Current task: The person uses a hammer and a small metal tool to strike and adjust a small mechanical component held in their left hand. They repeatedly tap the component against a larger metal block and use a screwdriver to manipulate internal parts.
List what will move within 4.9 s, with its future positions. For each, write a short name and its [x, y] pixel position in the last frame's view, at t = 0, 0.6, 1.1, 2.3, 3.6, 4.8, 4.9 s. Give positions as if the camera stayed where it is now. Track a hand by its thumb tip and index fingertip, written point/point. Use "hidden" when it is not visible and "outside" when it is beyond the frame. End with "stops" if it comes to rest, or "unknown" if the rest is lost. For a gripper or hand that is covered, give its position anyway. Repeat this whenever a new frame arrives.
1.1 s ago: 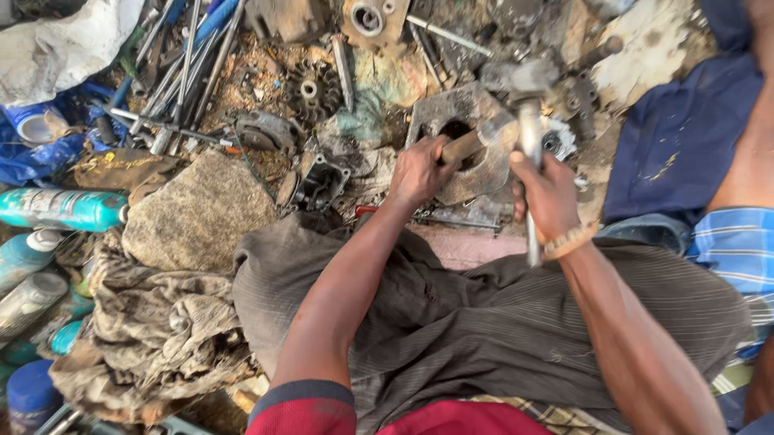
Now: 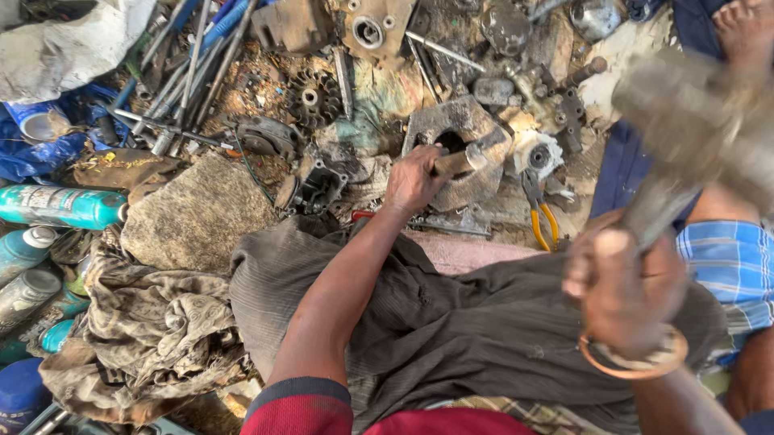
steel-handled hammer: [677, 175] [522, 192] [528, 199] [505, 216] [495, 205] stops
flat metal chisel: [457, 162] [449, 159] [444, 161] [459, 184] [511, 144] [434, 215] [434, 215]
small greasy mechanical component: hidden hidden hidden hidden [426, 149] [380, 111] [375, 116]
left hand: [452, 166]/[441, 160] [447, 169]/[441, 146] [447, 166]/[435, 139] [448, 187]/[443, 163] [430, 172]/[413, 139] [376, 103]/[370, 71] [359, 97]/[371, 80]
right hand: [611, 233]/[593, 249] [507, 241]/[511, 257] [529, 243]/[529, 258] [489, 209]/[531, 159] [532, 146]/[537, 138] [372, 223]/[373, 210] [374, 223]/[362, 213]

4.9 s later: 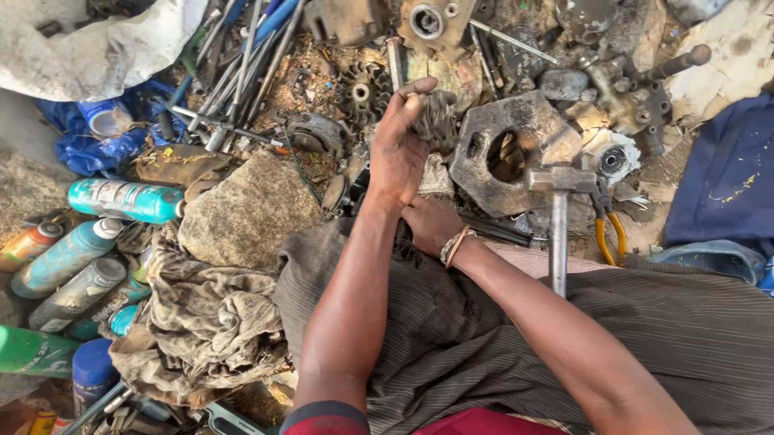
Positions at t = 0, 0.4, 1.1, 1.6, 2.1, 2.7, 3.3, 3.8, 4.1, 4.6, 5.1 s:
small greasy mechanical component: [434, 118] [413, 114] [387, 120] [385, 112] [387, 115] [392, 114] [408, 146] [390, 206] [383, 207] [386, 201] [390, 203]
long red-handled screwdriver: hidden hidden [559, 231] [488, 240] [487, 237] [494, 240] [522, 248] [509, 295] [502, 274] [509, 281] [534, 287]
left hand: [419, 98]/[432, 78] [398, 90]/[399, 79] [350, 90]/[374, 93] [349, 90]/[371, 102] [353, 90]/[374, 104] [359, 87]/[386, 105] [380, 117]/[401, 131] [364, 197]/[381, 198] [349, 199]/[368, 197] [361, 189]/[381, 191] [357, 192]/[378, 196]
right hand: [419, 222]/[406, 211] [442, 219]/[422, 200] [567, 331]/[574, 298] [509, 319]/[519, 278] [509, 314]/[518, 273] [542, 290]/[513, 289] [594, 323]/[573, 285] [557, 336]/[541, 332] [545, 327]/[544, 295] [555, 319]/[547, 322] [585, 302]/[568, 292]

